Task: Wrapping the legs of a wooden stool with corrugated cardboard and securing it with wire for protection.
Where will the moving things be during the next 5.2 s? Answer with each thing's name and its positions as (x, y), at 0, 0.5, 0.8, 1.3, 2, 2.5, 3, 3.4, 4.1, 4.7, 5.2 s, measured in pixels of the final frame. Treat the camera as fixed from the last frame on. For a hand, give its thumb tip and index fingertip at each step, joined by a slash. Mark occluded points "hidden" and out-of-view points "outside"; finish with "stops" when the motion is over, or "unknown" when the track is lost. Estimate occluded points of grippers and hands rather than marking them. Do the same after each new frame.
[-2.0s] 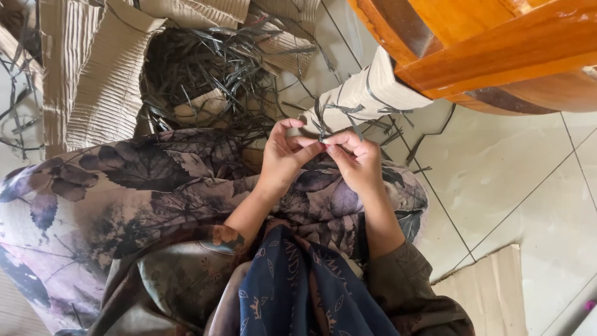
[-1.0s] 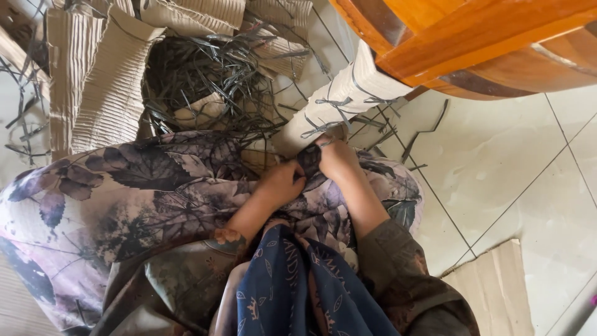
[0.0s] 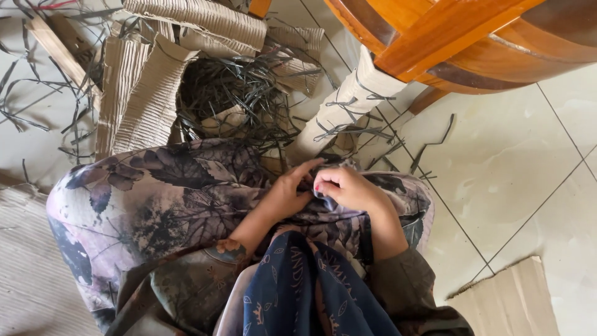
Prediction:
round wooden stool: (457, 42) (457, 42) (457, 42) outside outside outside outside outside stops
dark plastic tying string: hidden hidden hidden (468, 173) (468, 134) (464, 132) (378, 148) (384, 158) (331, 127) (319, 111) (307, 114)
left hand: (313, 194)/(322, 158) (316, 200)/(326, 196) (313, 200)/(326, 196) (309, 155)/(306, 128) (323, 144)/(313, 112) (310, 130)/(304, 108) (311, 125)/(305, 111) (313, 123)/(312, 104) (310, 106)/(314, 93) (299, 105)/(305, 82) (281, 98)/(289, 104)
right hand: (318, 184)/(320, 193) (327, 170)/(326, 153) (327, 176)/(316, 177) (452, 100)/(434, 96) (464, 64)/(453, 63) (448, 57)/(437, 58) (378, 151)/(371, 157) (398, 139)/(399, 148) (347, 116)/(340, 116) (352, 114)/(344, 118) (347, 116)/(345, 123)

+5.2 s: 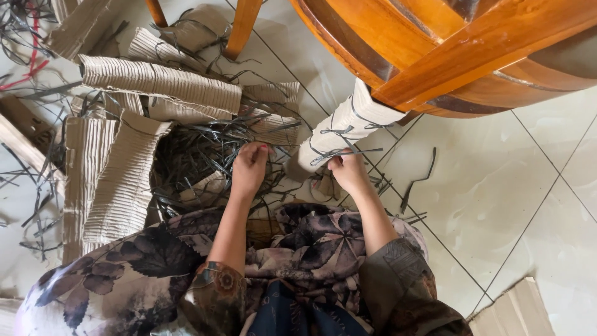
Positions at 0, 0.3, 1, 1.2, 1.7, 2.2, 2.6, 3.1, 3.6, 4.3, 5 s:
dark plastic tying string: (291, 161) (310, 166) (310, 169) (309, 171) (305, 168) (305, 172) (301, 165) (305, 171) (306, 176) (311, 170) (319, 169)
left hand: (263, 149)/(271, 153) (284, 163)/(290, 177) (304, 174)/(312, 167) (309, 173)/(316, 168) (301, 168)/(310, 170) (299, 168)/(303, 166) (296, 159)/(296, 156) (302, 168)/(309, 175) (304, 172)/(308, 175) (295, 167)/(301, 179) (318, 181)/(318, 175)
right hand: (331, 157)/(330, 164) (327, 164)/(323, 167) (323, 185)/(316, 190) (321, 184)/(311, 187) (304, 178)/(300, 169) (314, 171)/(309, 173) (305, 172)/(299, 169) (309, 177)/(309, 175) (310, 178)/(305, 175) (321, 164)/(324, 164) (326, 163)/(325, 160)

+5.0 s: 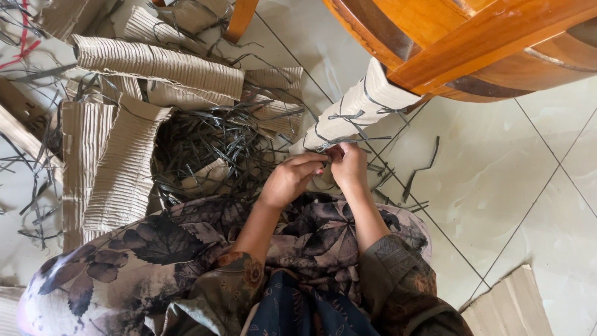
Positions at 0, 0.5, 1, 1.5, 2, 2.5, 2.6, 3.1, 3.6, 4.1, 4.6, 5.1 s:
dark plastic tying string: (325, 159) (326, 156) (325, 158) (322, 155) (318, 155) (316, 154) (317, 153) (314, 154) (314, 153) (313, 154) (314, 158) (303, 142)
left hand: (325, 170)/(325, 164) (320, 162)/(323, 155) (318, 158)/(325, 156) (314, 154)/(323, 155) (312, 154)/(314, 152) (300, 154)/(299, 147) (301, 155)/(301, 147) (296, 158)/(293, 153) (316, 159)/(298, 150) (311, 161)/(296, 149) (306, 174)/(301, 160) (239, 236)/(234, 228)
right hand: (330, 152)/(330, 150) (331, 156)/(329, 153) (328, 166)/(327, 163) (327, 155)/(328, 152) (328, 158)/(323, 152) (329, 160)/(321, 154) (326, 159)/(320, 153) (320, 157)/(319, 155) (321, 154)/(318, 157) (322, 161)/(323, 152) (339, 163)/(342, 158) (280, 188)/(277, 181)

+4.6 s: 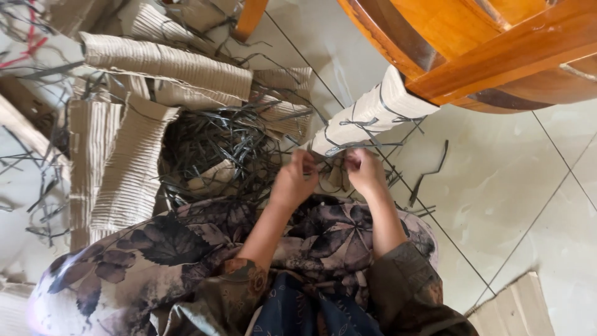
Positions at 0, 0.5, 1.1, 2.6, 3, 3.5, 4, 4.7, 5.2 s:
dark plastic tying string: (323, 158) (313, 142) stops
dark plastic string strands: hidden hidden (220, 146) (298, 191) (269, 190) (275, 171) (250, 157) (282, 173) (274, 171)
left hand: (314, 174)/(309, 160) (247, 234)/(241, 226) (258, 237)/(260, 232) (269, 192)/(260, 136) (253, 167)/(247, 135) (273, 179)/(254, 122) (183, 121)/(164, 105) (282, 165)/(287, 155) (267, 159)/(273, 150)
right hand: (347, 164)/(350, 158) (288, 188)/(286, 181) (226, 144)/(222, 142) (324, 185)/(320, 191) (292, 224)/(288, 225) (277, 196)/(280, 169) (302, 180)/(291, 184) (299, 178)/(291, 182) (279, 185)/(286, 197)

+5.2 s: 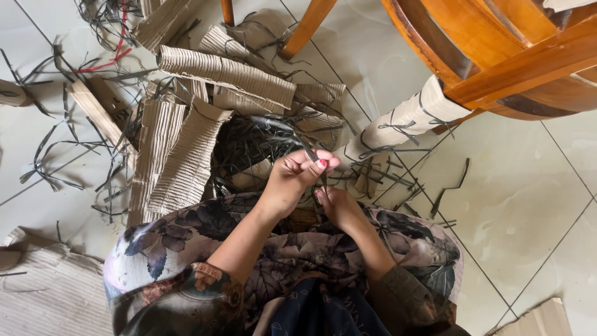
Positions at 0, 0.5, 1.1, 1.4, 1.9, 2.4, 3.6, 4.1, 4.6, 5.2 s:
round wooden stool: (499, 56) (499, 56) (499, 56) (499, 56) (499, 56) (499, 56) (505, 63) (465, 74) (450, 80) (496, 109)
dark plastic string strands: (322, 175) (328, 173) (322, 168) (321, 169) (323, 194) (335, 190) (304, 153) (306, 168) (367, 200) (378, 169)
left hand: (325, 160)/(330, 153) (326, 158)/(331, 152) (320, 154)/(326, 149) (313, 148)/(318, 142) (317, 168)/(328, 162) (342, 183)/(346, 177) (295, 154)/(294, 148) (296, 168)/(297, 163) (315, 178)/(319, 171) (319, 171)/(326, 165)
right hand: (322, 190)/(325, 203) (324, 183)/(338, 169) (324, 179)/(329, 183) (334, 178)/(335, 181) (322, 180)/(317, 189) (335, 197)/(339, 211) (377, 185)/(389, 181) (394, 202)/(401, 192) (402, 225)/(404, 230) (442, 127)/(463, 116)

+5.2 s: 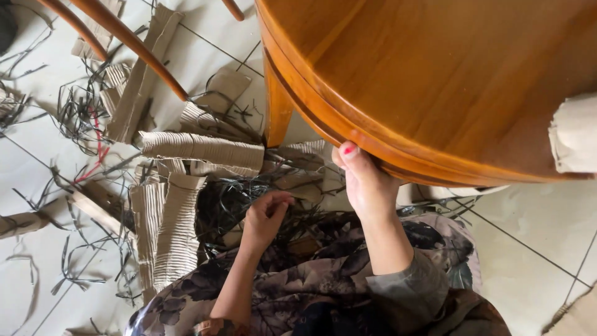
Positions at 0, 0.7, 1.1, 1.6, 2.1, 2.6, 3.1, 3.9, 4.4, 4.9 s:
round wooden stool: (438, 75) (409, 90) (399, 85) (406, 69) (417, 22) outside (395, 10) (365, 29) (361, 26) (437, 42)
dark plastic string strands: (322, 196) (369, 237) (383, 237) (401, 247) (429, 239) (452, 211) (477, 189) (482, 189) (481, 180) hidden
left hand: (284, 205)/(290, 195) (293, 189)/(266, 163) (301, 182)/(274, 173) (302, 180)/(271, 162) (302, 179)/(279, 159) (328, 184)/(302, 175) (361, 197)/(347, 178) (356, 203)/(340, 182) (355, 197)/(339, 177) (347, 280)/(332, 266)
right hand: (343, 151)/(357, 134) (376, 206)/(389, 218) (382, 199)/(393, 200) (417, 216)/(420, 214) (455, 157)/(455, 164) (527, 126)/(507, 132) (568, 120)/(541, 141) (556, 116)/(532, 136) (550, 111)/(544, 113) (379, 192)/(374, 205)

